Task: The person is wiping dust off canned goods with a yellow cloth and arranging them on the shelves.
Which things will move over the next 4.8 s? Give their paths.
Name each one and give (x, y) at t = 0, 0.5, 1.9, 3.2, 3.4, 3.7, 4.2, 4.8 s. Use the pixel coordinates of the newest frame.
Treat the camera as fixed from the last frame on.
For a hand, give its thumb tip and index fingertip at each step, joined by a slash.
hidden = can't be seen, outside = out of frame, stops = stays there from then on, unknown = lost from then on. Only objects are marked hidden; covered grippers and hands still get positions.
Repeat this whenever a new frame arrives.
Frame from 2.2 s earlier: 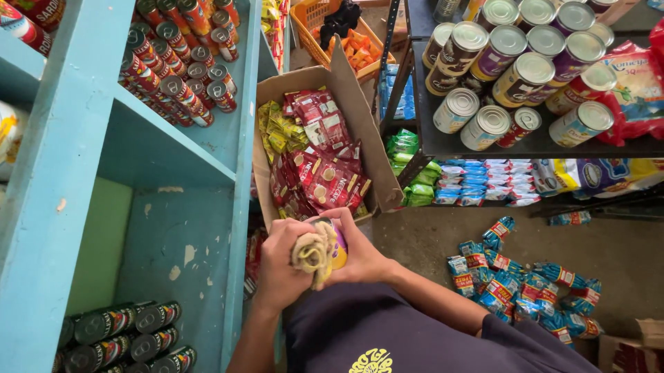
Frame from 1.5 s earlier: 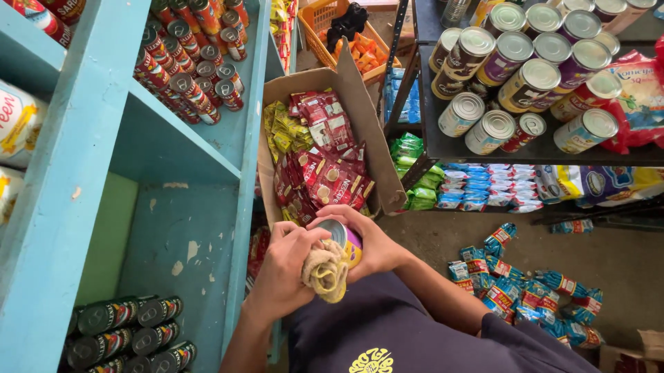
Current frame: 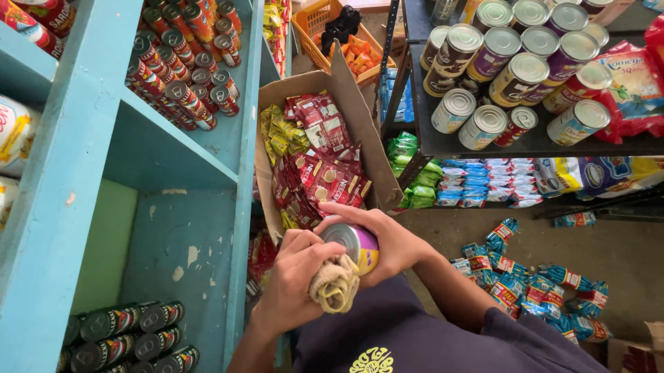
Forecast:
purple and yellow can: (353, 249) hidden hidden (362, 252) (365, 256) (391, 272) (431, 281) (432, 281)
yellow cloth: (334, 285) (337, 257) (329, 250) (337, 251) (331, 275) (340, 275) (391, 271) (407, 270)
left hand: (349, 285)/(346, 250) (336, 257)/(326, 226) (341, 243)/(326, 229) (334, 261)/(338, 213) (329, 287)/(337, 233) (337, 296)/(365, 237) (382, 285)/(415, 224) (398, 284)/(422, 225)
right hand: (357, 288)/(319, 206) (327, 271)/(318, 214) (334, 275)/(320, 224) (350, 271)/(348, 206) (361, 274)/(358, 216) (383, 301)/(391, 223) (406, 295)/(447, 234) (406, 301)/(444, 233)

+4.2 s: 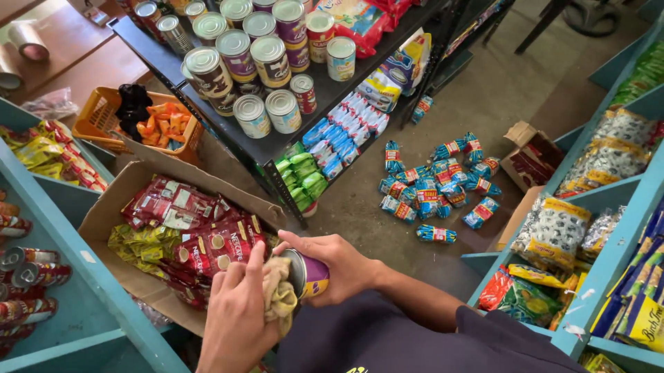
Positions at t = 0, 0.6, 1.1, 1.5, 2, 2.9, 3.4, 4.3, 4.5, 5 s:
purple and yellow can: (306, 275) (309, 273) (294, 250) (267, 253) (284, 262) (225, 200) (210, 186) (236, 150) (238, 131) (248, 131)
yellow cloth: (278, 294) (284, 284) (294, 293) (256, 282) (252, 274) (246, 223) (213, 210) (245, 180) (246, 161) (240, 178)
left hand: (286, 309)/(260, 244) (291, 299)/(260, 243) (313, 294)/(268, 265) (265, 270)/(248, 243) (262, 262)/(259, 243) (252, 216)/(215, 193) (193, 195)/(203, 190) (228, 162)/(228, 149) (229, 134)/(232, 132) (232, 155)/(245, 145)
right hand: (305, 299)/(280, 234) (307, 304)/(283, 232) (297, 255)/(282, 215) (280, 270)/(269, 216) (284, 271)/(270, 230) (236, 179)/(213, 169) (209, 204)/(192, 157) (240, 151)/(212, 122) (242, 138)/(219, 104) (255, 138)/(230, 110)

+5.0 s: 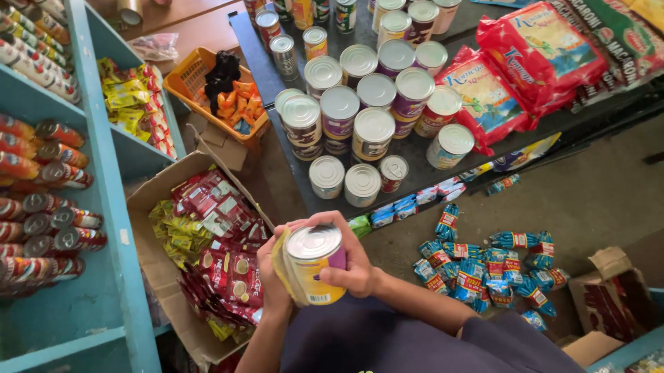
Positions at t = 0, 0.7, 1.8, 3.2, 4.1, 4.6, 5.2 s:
purple and yellow can: (316, 263) (254, 306) (242, 302) (245, 300) (252, 360) outside outside
yellow cloth: (286, 269) (250, 328) (255, 325) (278, 327) outside outside outside
left hand: (289, 241)/(306, 230) (251, 304)/(239, 284) (235, 303)/(240, 290) (272, 307)/(244, 284) (256, 359)/(250, 330) outside outside
right hand: (322, 276)/(307, 226) (250, 318)/(235, 281) (239, 324)/(227, 280) (247, 290)/(235, 280) (239, 361)/(251, 328) outside outside

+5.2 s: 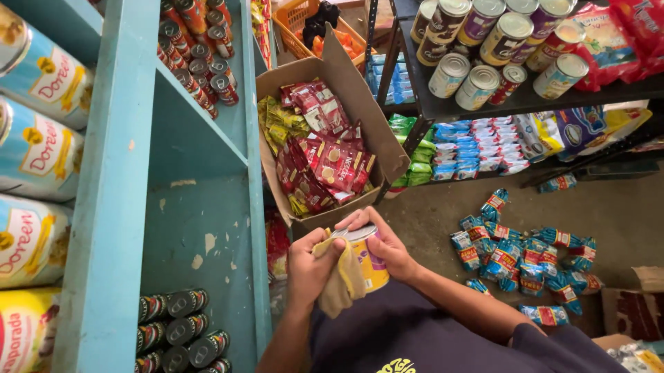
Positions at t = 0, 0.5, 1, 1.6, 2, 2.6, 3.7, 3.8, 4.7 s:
purple and yellow can: (364, 257) (371, 226) (410, 173) (407, 174) (400, 186) (399, 187) (385, 188) (383, 190) (392, 184)
yellow cloth: (339, 278) (395, 259) (419, 203) (417, 204) (414, 221) (396, 208) (397, 219) stops
left hand: (343, 242)/(332, 258) (406, 254)/(362, 219) (418, 174)/(404, 168) (420, 186)/(398, 169) (410, 213)/(390, 165) (374, 176)/(389, 160) (369, 192)/(368, 175) (361, 192)/(364, 175) (370, 186)/(366, 188)
right hand: (368, 240)/(353, 230) (385, 203)/(364, 203) (417, 169)/(406, 154) (411, 172)/(404, 155) (406, 186)/(395, 161) (400, 182)/(392, 168) (383, 180)/(381, 162) (382, 186)/(379, 161) (394, 181)/(393, 163)

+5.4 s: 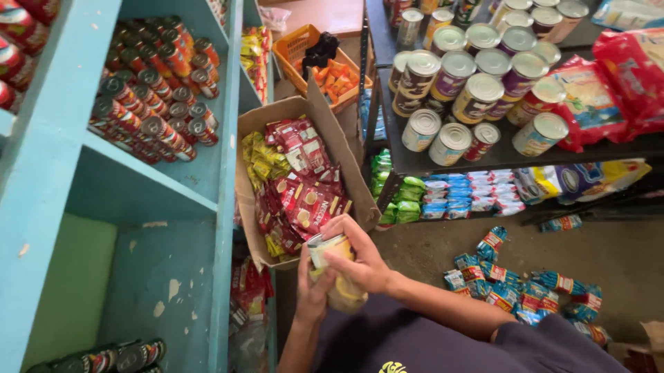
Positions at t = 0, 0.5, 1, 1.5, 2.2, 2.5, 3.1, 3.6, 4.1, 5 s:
purple and yellow can: (334, 265) (338, 281) (328, 275) (303, 298) (296, 276) (314, 281) (358, 267) (368, 271) (351, 298) (258, 372)
yellow cloth: (345, 298) (344, 303) (342, 308) (331, 306) (317, 304) (354, 302) outside (387, 284) (307, 328) outside
left hand: (332, 272)/(314, 240) (316, 266)/(330, 244) (319, 280)/(326, 248) (277, 308)/(297, 296) (275, 284)/(296, 287) (353, 278)/(307, 272) outside (387, 254)/(338, 283) (320, 314)/(298, 316) outside
right hand: (328, 258)/(325, 240) (341, 283)/(344, 263) (336, 263)/(320, 247) (299, 320)/(297, 295) (295, 292)/(283, 262) (329, 289)/(283, 247) (371, 254)/(329, 258) (377, 233)/(340, 265) (388, 316)/(322, 289) outside/(235, 365)

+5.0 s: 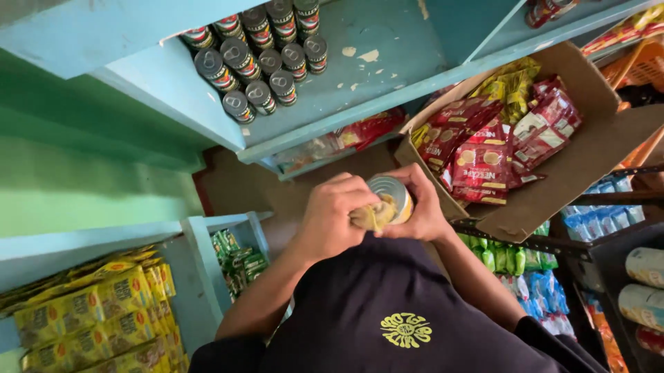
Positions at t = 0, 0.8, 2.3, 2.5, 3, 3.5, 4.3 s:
purple and yellow can: (388, 201) (417, 30) outside outside outside hidden hidden
yellow cloth: (373, 216) (402, 66) (386, 22) (395, 19) outside (384, 18) (386, 12)
left hand: (382, 213)/(379, 213) (406, 75)/(396, 57) (401, 7)/outside outside outside (393, 2)/outside (389, 8)/outside
right hand: (373, 239)/(384, 177) (402, 48)/(428, 9) (400, 34)/(405, 6) (393, 34)/(416, 0) (391, 35)/(394, 12) (391, 30)/outside (389, 34)/(400, 3)

